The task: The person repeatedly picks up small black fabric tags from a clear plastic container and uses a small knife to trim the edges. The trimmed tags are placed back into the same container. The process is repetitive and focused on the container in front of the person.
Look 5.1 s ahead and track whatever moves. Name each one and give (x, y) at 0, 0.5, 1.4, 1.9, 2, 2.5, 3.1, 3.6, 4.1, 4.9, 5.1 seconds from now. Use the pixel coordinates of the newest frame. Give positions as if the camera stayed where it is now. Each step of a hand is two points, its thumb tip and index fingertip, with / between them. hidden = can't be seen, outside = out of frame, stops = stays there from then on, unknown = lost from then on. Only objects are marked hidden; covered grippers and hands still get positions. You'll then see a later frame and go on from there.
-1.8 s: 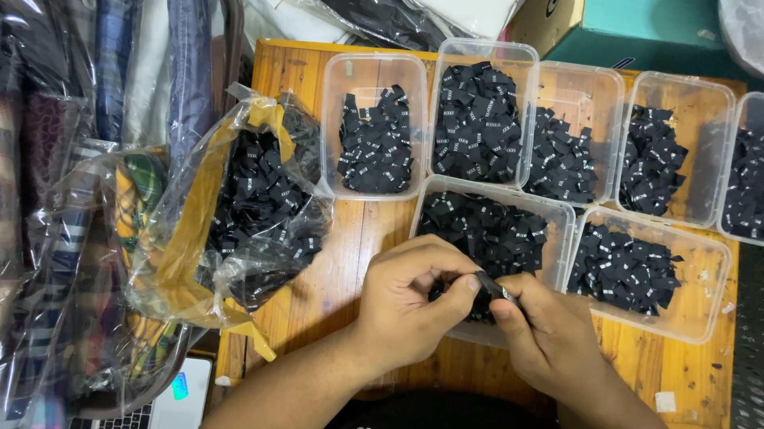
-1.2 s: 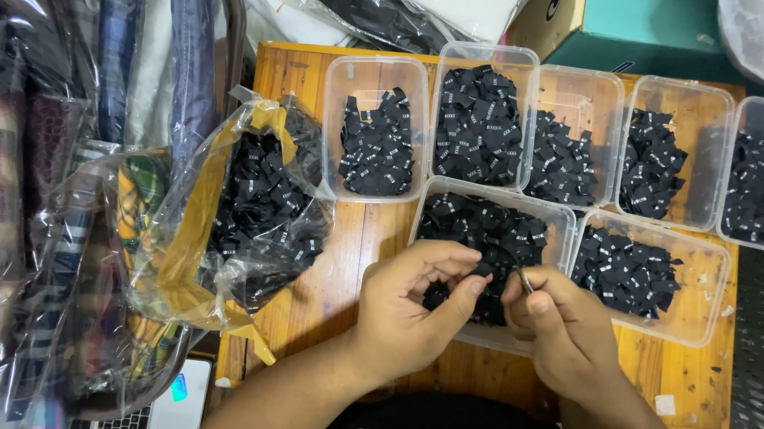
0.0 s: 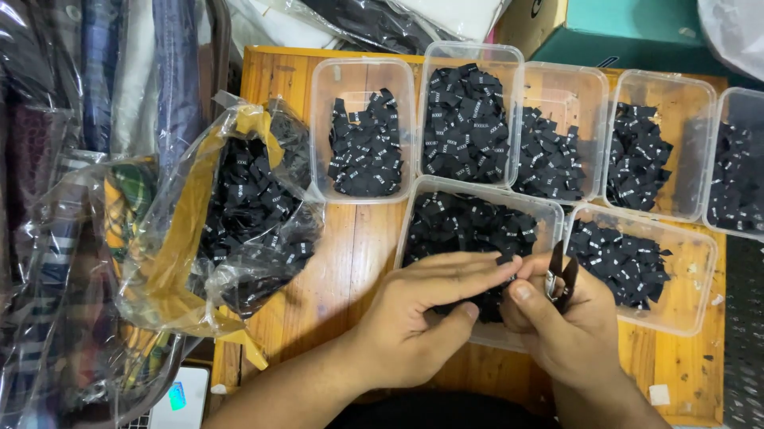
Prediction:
black thread snips: (559, 274) (529, 292) (691, 261) (555, 235) (550, 241) (526, 248) (567, 281) (514, 368) (554, 282) (496, 273) (494, 284)
small black fabric tag: (505, 259) (476, 280) hidden hidden hidden hidden hidden hidden hidden hidden hidden
small black fabric tag: hidden hidden hidden hidden hidden hidden hidden (469, 278) (457, 268) (453, 254) (459, 263)
left hand: (471, 299)/(510, 264) (479, 292)/(478, 252) (378, 190)/(370, 167) (451, 257)/(466, 253) (455, 272)/(474, 268) (445, 302)/(465, 295) (461, 279)/(472, 265) (464, 287)/(475, 262) (452, 273)/(456, 250) (451, 267)/(446, 231) (450, 266)/(440, 226)
right hand: (520, 289)/(513, 279) (492, 294)/(492, 305) (648, 256)/(644, 251) (534, 230)/(565, 239) (529, 230)/(558, 239) (531, 258)/(523, 236) (510, 251)/(537, 276) (475, 295)/(521, 336) (526, 294)/(541, 304) (512, 287)/(499, 273) (497, 295)/(488, 280)

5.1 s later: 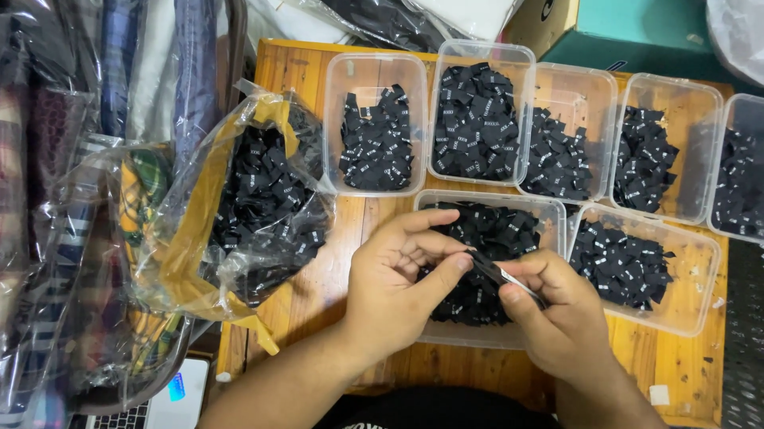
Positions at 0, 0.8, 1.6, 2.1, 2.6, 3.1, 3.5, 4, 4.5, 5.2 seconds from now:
black thread snips: (504, 278) (505, 283) (501, 284) (502, 284) (504, 288) (509, 275) (504, 278) (545, 257) (553, 258) (546, 270)
small black fabric tag: (473, 254) (477, 265) (474, 267) (473, 267) (474, 269) (481, 265) (476, 259) (506, 243) (515, 241) (480, 267)
left hand: (464, 256)/(455, 218) (473, 273)/(447, 216) (472, 278)/(442, 222) (471, 279)/(443, 227) (472, 278)/(447, 228) (476, 276)/(452, 233) (471, 270)/(449, 234) (460, 268)/(491, 243) (486, 301)/(508, 241) (473, 272)/(462, 269)
right hand: (507, 288)/(498, 273) (506, 295)/(498, 279) (504, 298)/(494, 281) (502, 300)/(494, 285) (505, 299)/(500, 287) (517, 291)/(508, 284) (513, 293)/(502, 283) (548, 278)/(524, 252) (518, 271)/(510, 272) (512, 284)/(505, 271)

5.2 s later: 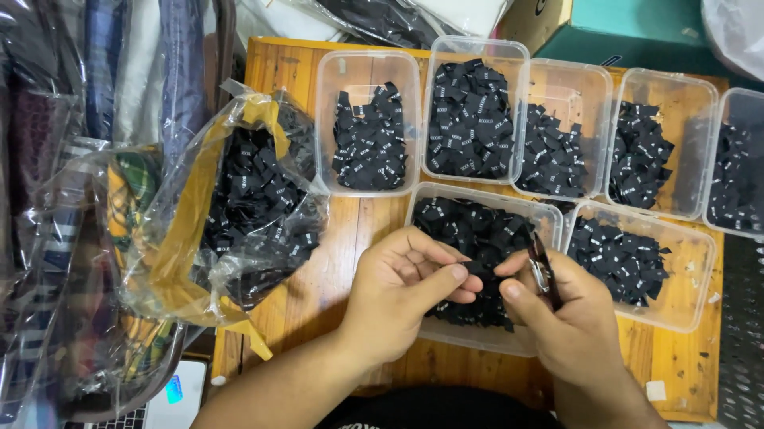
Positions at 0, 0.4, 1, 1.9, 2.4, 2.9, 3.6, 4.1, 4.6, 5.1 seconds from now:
black thread snips: (541, 269) (535, 269) (533, 263) (481, 281) (479, 280) (479, 281) (478, 281) (477, 284) (474, 283) (482, 283)
left hand: (466, 273)/(455, 270) (469, 280)/(457, 277) (460, 274)/(477, 263) (458, 271)/(461, 269) (457, 274)/(460, 272) (457, 274)/(458, 273) (458, 277)/(460, 274) (458, 276)/(461, 281) stops
right hand: (507, 284)/(500, 271) (499, 284)/(493, 276) (500, 279)/(494, 281) (499, 289)/(461, 298) (488, 296)/(464, 300) (488, 296)/(467, 299) (492, 294)/(475, 307) (496, 295)/(467, 313) (491, 292)/(474, 317) (495, 289)/(479, 316)

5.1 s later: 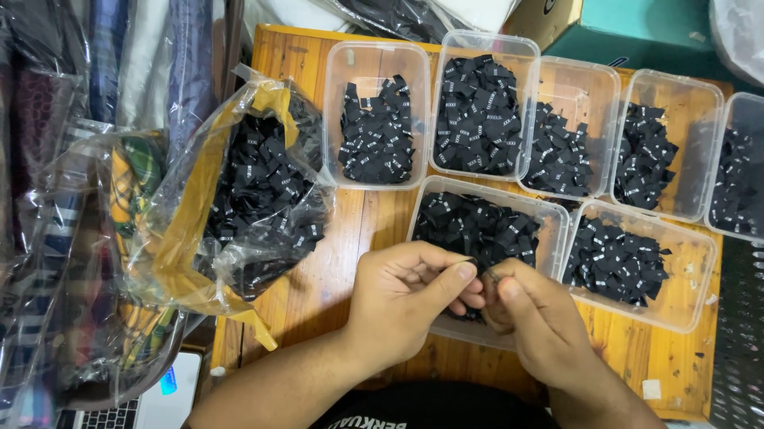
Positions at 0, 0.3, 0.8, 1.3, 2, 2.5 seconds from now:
black thread snips: (492, 278) (543, 253) (537, 267) (619, 264) outside (706, 237)
small black fabric tag: (475, 262) (481, 258) (477, 265) (567, 240) hidden hidden
left hand: (472, 271)/(473, 274) (475, 265)/(488, 252) (453, 263)/(489, 241) (483, 276)/(498, 234) (445, 229)/(455, 223) (428, 212)/(435, 207)
right hand: (505, 283)/(487, 310) (557, 273)/(511, 264) (498, 269)/(502, 250) (564, 250)/(574, 242) outside (689, 212)/(708, 192)

